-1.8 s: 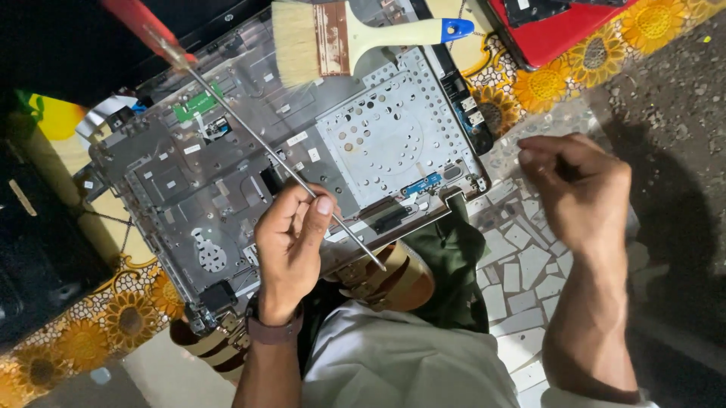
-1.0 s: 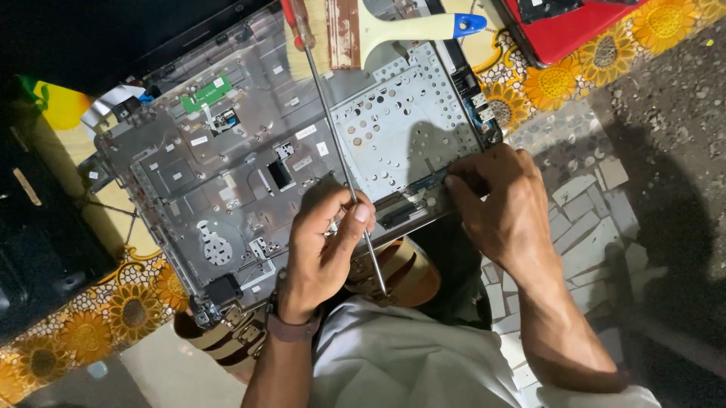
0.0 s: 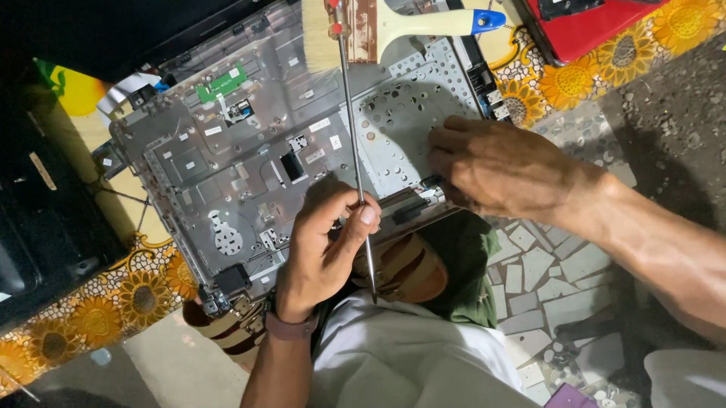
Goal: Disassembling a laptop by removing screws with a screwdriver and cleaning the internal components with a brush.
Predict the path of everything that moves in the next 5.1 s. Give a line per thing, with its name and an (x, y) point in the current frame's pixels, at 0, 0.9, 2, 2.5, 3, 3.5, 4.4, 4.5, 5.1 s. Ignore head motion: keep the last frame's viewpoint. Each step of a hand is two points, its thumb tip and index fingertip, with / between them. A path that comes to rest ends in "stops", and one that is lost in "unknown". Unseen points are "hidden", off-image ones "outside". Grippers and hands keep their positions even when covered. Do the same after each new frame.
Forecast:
long red-handled screwdriver: (353, 133) (376, 137) (635, 154) (606, 174) (612, 161) (461, 115) (335, 119) stops
cream paintbrush with blue tip: (387, 26) (387, 26) (387, 26) (387, 26) (387, 26) (387, 26) (387, 26) (393, 24) outside
small blue circuit board: (433, 180) (437, 176) hidden hidden (404, 201) (403, 186) (405, 184) (404, 182) (399, 188)
left hand: (366, 216)/(374, 218) (382, 220)/(390, 222) (463, 188)/(468, 154) (439, 205)/(442, 196) (398, 211)/(399, 192) (404, 213)/(409, 202) (397, 200)/(404, 175) (397, 201)/(397, 172) (392, 201)/(401, 184)
right hand: (458, 180)/(459, 179) (447, 178)/(424, 158) (598, 195)/(571, 197) (591, 190)/(562, 194) (593, 182)/(561, 178) (479, 141)/(463, 119) (368, 89)/(361, 72) (421, 45)/(425, 3) outside

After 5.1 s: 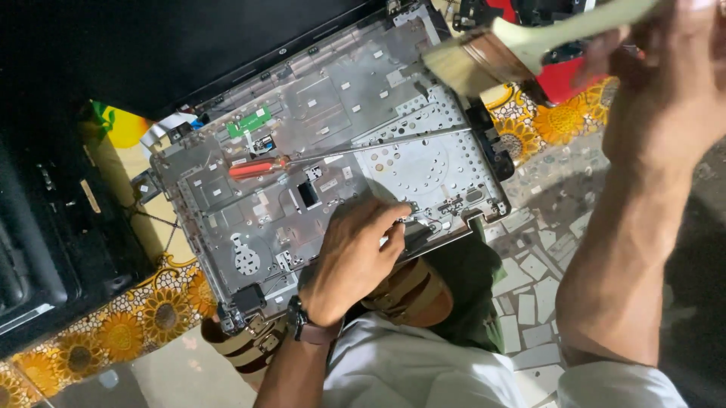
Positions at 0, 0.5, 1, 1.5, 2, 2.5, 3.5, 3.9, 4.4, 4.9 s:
cream paintbrush with blue tip: (539, 39) (485, 190) (517, 194) (501, 206) (497, 194) (536, 187) (525, 190) (511, 198) (520, 183) (549, 166)
small blue circuit board: (404, 215) (381, 227) (389, 222) (383, 227) (386, 235) stops
left hand: (398, 228)/(406, 212) (406, 229)/(403, 211) (410, 228)/(410, 209) (408, 226)/(400, 221) (405, 235)/(402, 226) (397, 238)/(399, 233) stops
right hand: (659, 2)/outside (578, 157)/(574, 162) (619, 201)/(622, 194) (594, 200)/(600, 197) (598, 175)/(597, 175) (628, 187)/(623, 181) (645, 197)/(639, 193) (602, 192)/(606, 188) (631, 181)/(636, 174) (651, 169)/(638, 166)

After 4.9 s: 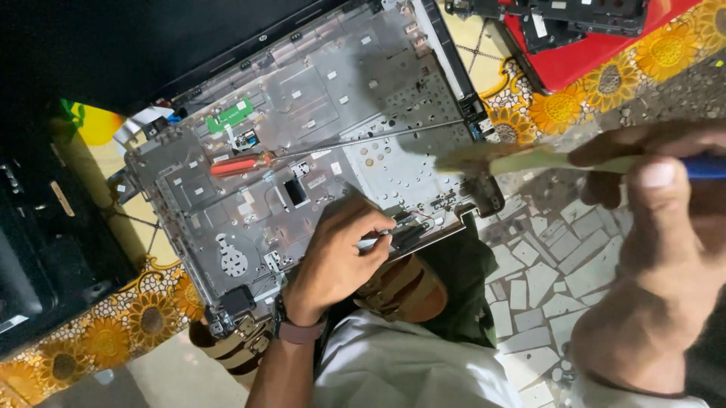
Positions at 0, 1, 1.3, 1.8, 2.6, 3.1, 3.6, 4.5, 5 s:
cream paintbrush with blue tip: (544, 160) (625, 105) (644, 92) (721, 33) (634, 87) (545, 56) (519, 51) (506, 54) (499, 63)
small blue circuit board: (374, 238) (395, 219) (437, 202) stops
left hand: (390, 238)/(391, 230) (389, 243)/(391, 220) (388, 242)/(390, 211) (370, 235)/(370, 207) (347, 266)/(350, 246) (347, 267)/(349, 246) (345, 271)/(348, 249) (328, 261)/(329, 237) (297, 177)/(292, 132)

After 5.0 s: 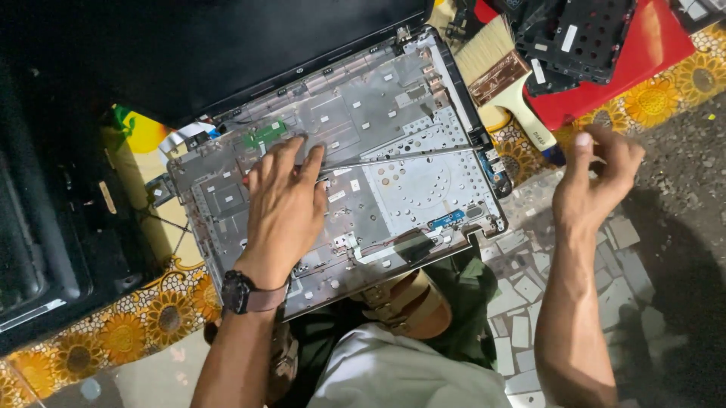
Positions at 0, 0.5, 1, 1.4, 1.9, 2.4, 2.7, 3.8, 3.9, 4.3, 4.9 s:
long red-handled screwdriver: (361, 163) (353, 153) (551, 269) (459, 291) (497, 284) (547, 301) (548, 301) (528, 285) (545, 304) (549, 302) (543, 302)
left hand: (319, 189)/(319, 149) (301, 196)/(308, 176) (400, 314)/(400, 304) (338, 276)/(359, 235) (356, 275)/(351, 252) (368, 264)/(363, 252) (398, 284)/(377, 260) (391, 269)/(399, 267) stops
right hand: (583, 138)/(582, 131) (633, 226)/(610, 222) (511, 287)/(474, 296) (472, 317)/(447, 321) (530, 333)/(510, 307) (558, 325)/(540, 305) (560, 328)/(543, 304) (544, 323)/(544, 296) (552, 329)/(550, 305) (554, 327)/(554, 304) (544, 322)/(550, 300)

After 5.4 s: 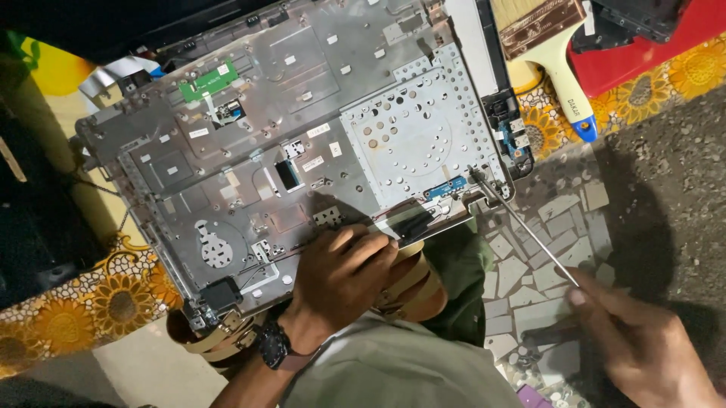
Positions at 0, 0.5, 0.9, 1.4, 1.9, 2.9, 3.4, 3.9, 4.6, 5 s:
long red-handled screwdriver: (565, 273) (534, 267) (528, 273) (515, 279) (523, 278) (522, 270) (517, 272) (556, 260) (440, 334) (437, 327)
left hand: (385, 252)/(394, 248) (386, 254)/(395, 247) (387, 253)/(409, 244) (384, 255)/(393, 245) (381, 257)/(394, 247) (391, 253)/(395, 245) (384, 251)/(393, 245) (380, 287)/(387, 261) (315, 302)/(319, 289) (308, 291)/(314, 276)
right hand: (576, 302)/(569, 280) (576, 312)/(544, 258) (559, 316)/(535, 276) (528, 302)/(519, 269) (532, 303)/(523, 270) (540, 299)/(530, 268) (527, 295)/(519, 263) (581, 298)/(559, 275) (456, 350)/(436, 328) (445, 341)/(437, 325)

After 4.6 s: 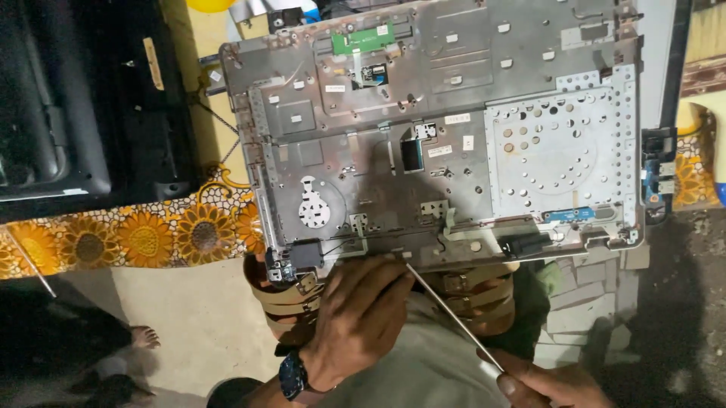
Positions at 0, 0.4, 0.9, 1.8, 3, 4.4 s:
long red-handled screwdriver: (488, 354) (487, 346) (484, 338) (494, 331) (488, 330) (487, 335)
left hand: (402, 290)/(411, 279) (398, 277)/(409, 264) (403, 265)/(406, 266) (403, 235)/(425, 209) (365, 229)/(443, 210) (363, 211)/(435, 212)
right hand: (503, 374)/(484, 346) (494, 362)/(487, 344) (488, 358)/(485, 339) (498, 340)/(495, 329) (490, 345)/(477, 332) (494, 353)/(473, 325)

